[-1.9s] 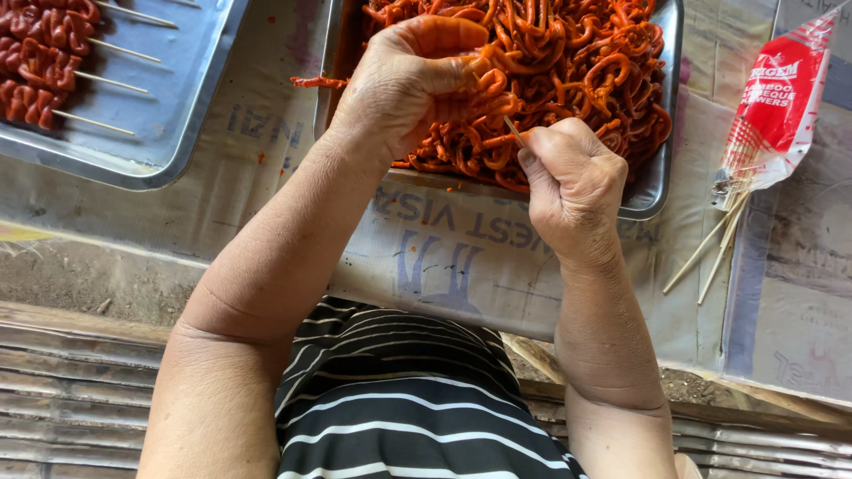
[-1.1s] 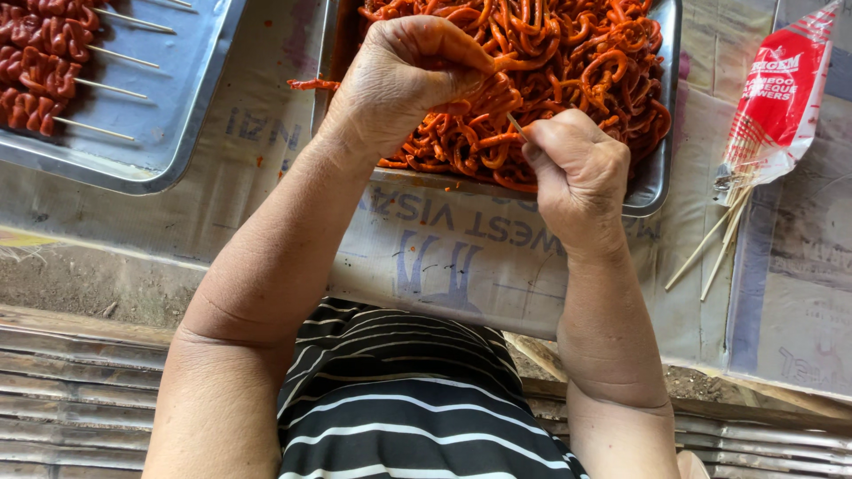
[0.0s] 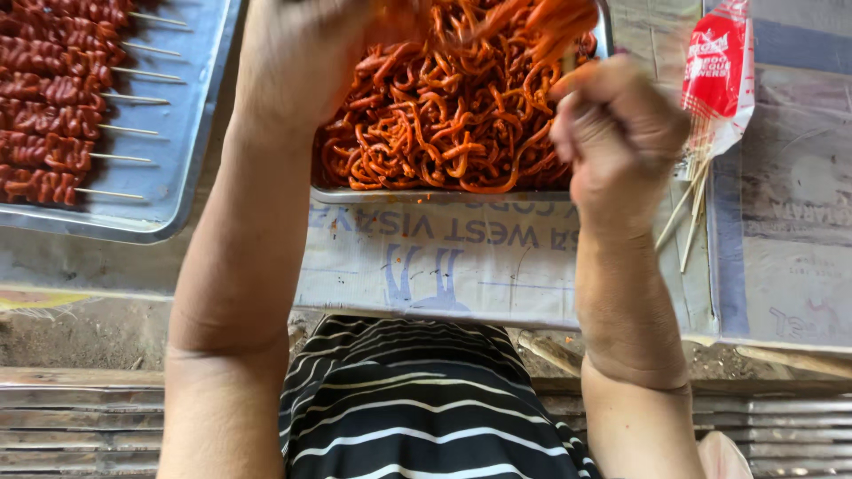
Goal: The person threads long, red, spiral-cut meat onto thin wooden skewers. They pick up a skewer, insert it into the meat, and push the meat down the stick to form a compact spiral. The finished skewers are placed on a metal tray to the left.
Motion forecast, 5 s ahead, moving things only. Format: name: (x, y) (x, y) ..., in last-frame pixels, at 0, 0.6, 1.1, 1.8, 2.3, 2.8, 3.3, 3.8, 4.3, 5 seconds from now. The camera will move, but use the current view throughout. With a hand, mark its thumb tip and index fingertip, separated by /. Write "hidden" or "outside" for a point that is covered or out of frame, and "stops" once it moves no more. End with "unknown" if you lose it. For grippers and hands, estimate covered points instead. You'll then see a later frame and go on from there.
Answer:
wooden skewer with red meat: (564, 27) (428, 101) (417, 117) (427, 122) (432, 112) (431, 113) (433, 121) (426, 117) stops
left hand: (383, 45)/(396, 7) (392, 90)/(397, 76) (393, 86)/(394, 67) (418, 98)/(415, 74) (389, 76)/(408, 68) (388, 74)/(401, 69) (409, 94)/(413, 83) (387, 100)/(394, 78) (379, 84)/(384, 69) (401, 87)/(404, 66)
right hand: (571, 84)/(561, 98) (457, 147)/(460, 145) (454, 155)/(451, 147) (457, 155)/(450, 146) (458, 151)/(453, 139) (462, 154)/(457, 144) (456, 157)/(448, 143) (453, 155)/(449, 142) (449, 159)/(444, 149) (447, 157)/(441, 146)

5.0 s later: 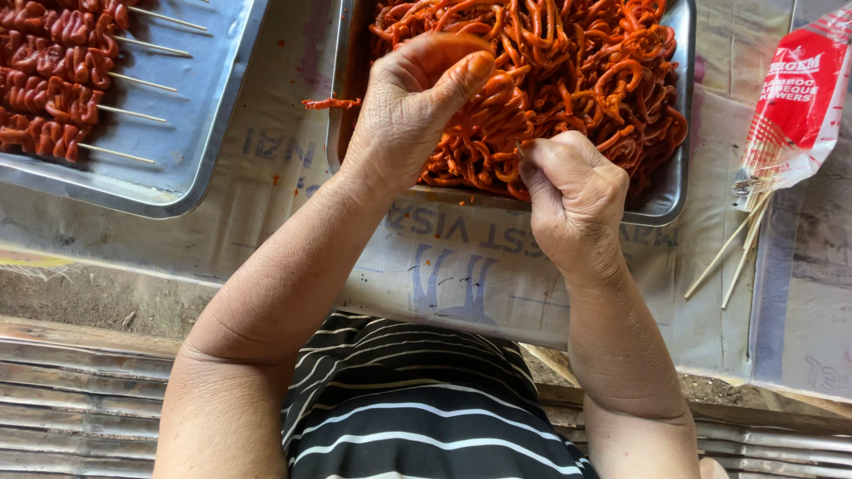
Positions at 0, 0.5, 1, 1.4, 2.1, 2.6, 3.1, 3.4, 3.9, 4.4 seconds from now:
wooden skewer with red meat: (501, 113) (522, 101) (512, 115) (512, 115) (503, 115) (505, 117) (507, 113) (509, 110) (491, 101) (479, 85)
left hand: (486, 73)/(492, 49) (495, 82)/(490, 91) (469, 66)/(481, 46) (476, 77)/(480, 53) (463, 68)/(474, 57) (463, 82)/(472, 76) (471, 80)/(481, 67) (485, 78)/(504, 75) (460, 55)/(477, 50) (461, 59)/(461, 27)

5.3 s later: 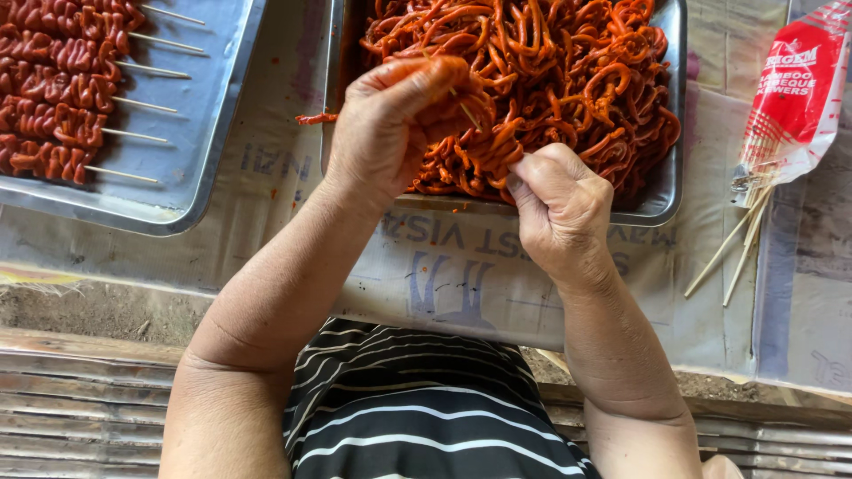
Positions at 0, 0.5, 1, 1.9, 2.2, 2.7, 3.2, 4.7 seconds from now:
wooden skewer with red meat: (485, 133) (495, 125) (497, 117) (554, 95) (603, 81) (600, 88) (657, 83) (518, 131)
red meat strand: hidden hidden hidden hidden hidden (454, 132) hidden (439, 61)
left hand: (438, 69)/(457, 67) (476, 113)/(485, 91) (510, 142)/(512, 100) (436, 68)/(444, 35) (406, 91)/(405, 78) (434, 133)/(433, 134) unknown
right hand: (512, 171)/(510, 166) (517, 168)/(515, 155) (525, 165)/(523, 154) (576, 141)/(568, 142) (608, 130)/(610, 131) (605, 132)/(605, 132) (658, 117)/(654, 127) (543, 161)/(547, 158)

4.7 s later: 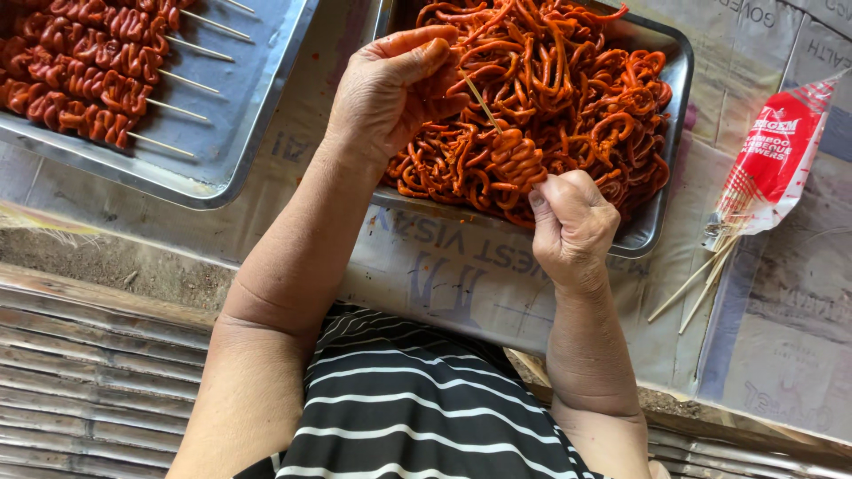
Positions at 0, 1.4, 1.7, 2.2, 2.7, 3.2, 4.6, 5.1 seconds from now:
red meat strand: (449, 77) (461, 85) (477, 86) (471, 87) (466, 71) stops
left hand: (436, 42)/(446, 31) (455, 58)/(465, 60) (475, 70)/(484, 72) (455, 58)/(469, 64) (457, 55)/(468, 55) (465, 65)/(473, 60) (451, 54)/(466, 63) (447, 62)/(460, 64)

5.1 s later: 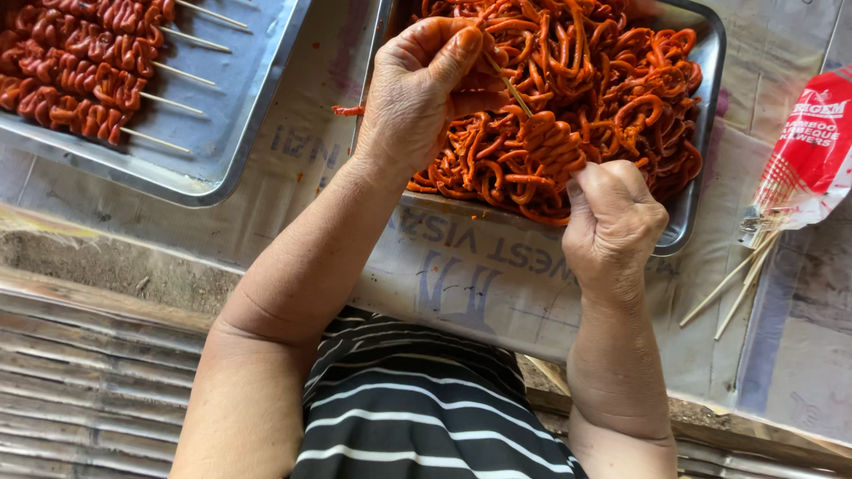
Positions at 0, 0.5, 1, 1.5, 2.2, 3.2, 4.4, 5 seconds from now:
wooden skewer with red meat: (550, 142) (556, 150) (546, 149) (558, 146) (544, 149) (540, 143) (536, 149) (531, 150)
red meat strand: (485, 51) (485, 66) (491, 74) (494, 73) (479, 76) (495, 82) (480, 84) (470, 82)
left hand: (467, 35)/(481, 39) (470, 47)/(486, 49) (484, 60)/(495, 56) (481, 73)/(490, 60) (474, 57)/(475, 44) (478, 64)/(491, 70) (463, 52)/(469, 30) (452, 47)/(453, 37)
right hand: (568, 175)/(573, 171) (577, 180)/(582, 180) (565, 180)/(569, 179) (571, 180)/(579, 180) (562, 180)/(568, 177) (556, 181)/(561, 176) (555, 187)/(560, 187) (554, 183)/(557, 183)

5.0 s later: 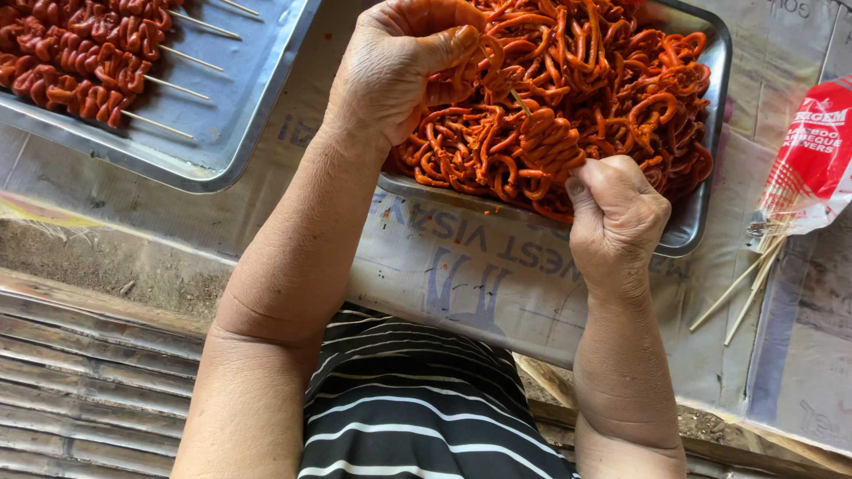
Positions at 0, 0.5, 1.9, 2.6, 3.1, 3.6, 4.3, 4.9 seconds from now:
wooden skewer with red meat: (547, 138) (545, 140) (546, 133) (537, 137) (569, 113) (593, 106) (693, 96) (575, 107)
red meat strand: (487, 67) (487, 68) (500, 61) (512, 81) (559, 83) (586, 78) (693, 54) (566, 80)
red meat strand: hidden hidden hidden hidden hidden (449, 122) (538, 32) (484, 50)
left hand: (470, 30)/(471, 19) (482, 44)/(483, 34) (472, 31)/(487, 27) (496, 50)/(510, 47) (474, 40)/(477, 16) (424, 137)/(447, 134) outside/(545, 7) (473, 41)/(477, 15)
right hand: (570, 172)/(574, 172) (568, 174)/(575, 172) (569, 175)/(574, 172) (555, 180)/(559, 173) (580, 167)/(588, 165) (600, 158)/(608, 157) (692, 161)/(697, 164) (588, 151)/(597, 149)

